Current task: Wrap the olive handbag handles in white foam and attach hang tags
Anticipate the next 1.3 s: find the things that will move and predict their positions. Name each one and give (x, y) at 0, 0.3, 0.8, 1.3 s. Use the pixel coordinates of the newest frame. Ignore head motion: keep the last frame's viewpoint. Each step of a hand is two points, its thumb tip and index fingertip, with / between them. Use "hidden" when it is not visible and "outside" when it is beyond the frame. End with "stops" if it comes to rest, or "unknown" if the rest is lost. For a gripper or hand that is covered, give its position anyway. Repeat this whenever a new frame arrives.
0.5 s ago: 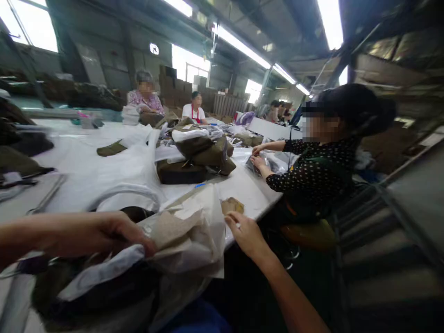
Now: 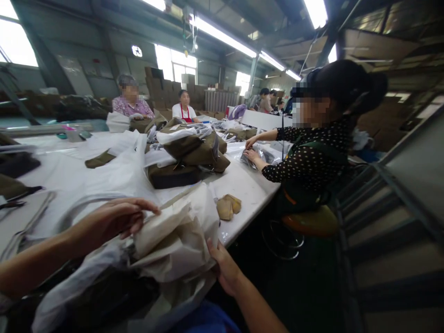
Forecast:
olive handbag with foam-wrapped handles: (97, 296) (97, 296) (86, 274) (76, 253)
crumpled beige stuffing paper: (179, 242) (176, 234) (164, 228) (153, 222)
left hand: (143, 210)/(158, 210) (162, 276)/(184, 220) unknown
right hand: (210, 237)/(201, 230) (196, 219)/(181, 219) (204, 193)/(208, 178) (189, 193)/(182, 188)

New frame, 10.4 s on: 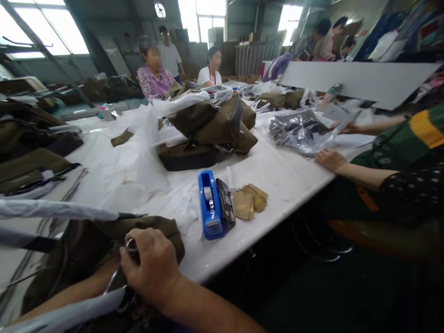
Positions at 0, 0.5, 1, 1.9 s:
olive handbag with foam-wrapped handles: (104, 264) (107, 270) (97, 288) (97, 288)
left hand: (131, 242)/(156, 242) (115, 248)/(127, 236) outside outside
right hand: (118, 255)/(124, 239) (170, 246)/(176, 226) outside outside

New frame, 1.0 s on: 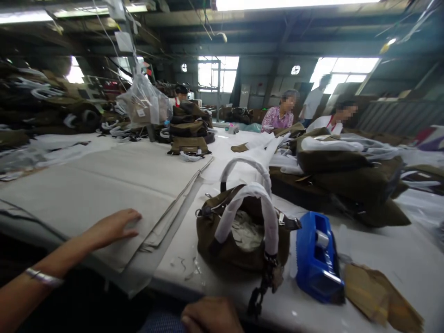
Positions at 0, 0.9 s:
left hand: (141, 228)/(143, 219) (131, 205)/(132, 208)
right hand: (186, 322)/(182, 328) (163, 235)/(159, 240)

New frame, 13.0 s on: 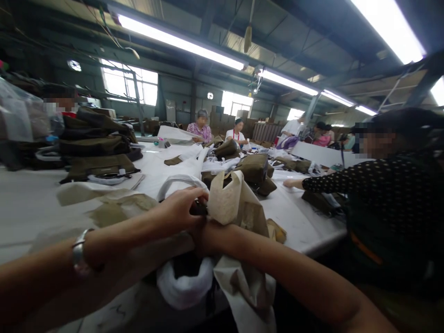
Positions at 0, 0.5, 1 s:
large beige paper sheet: hidden (192, 239) (174, 248)

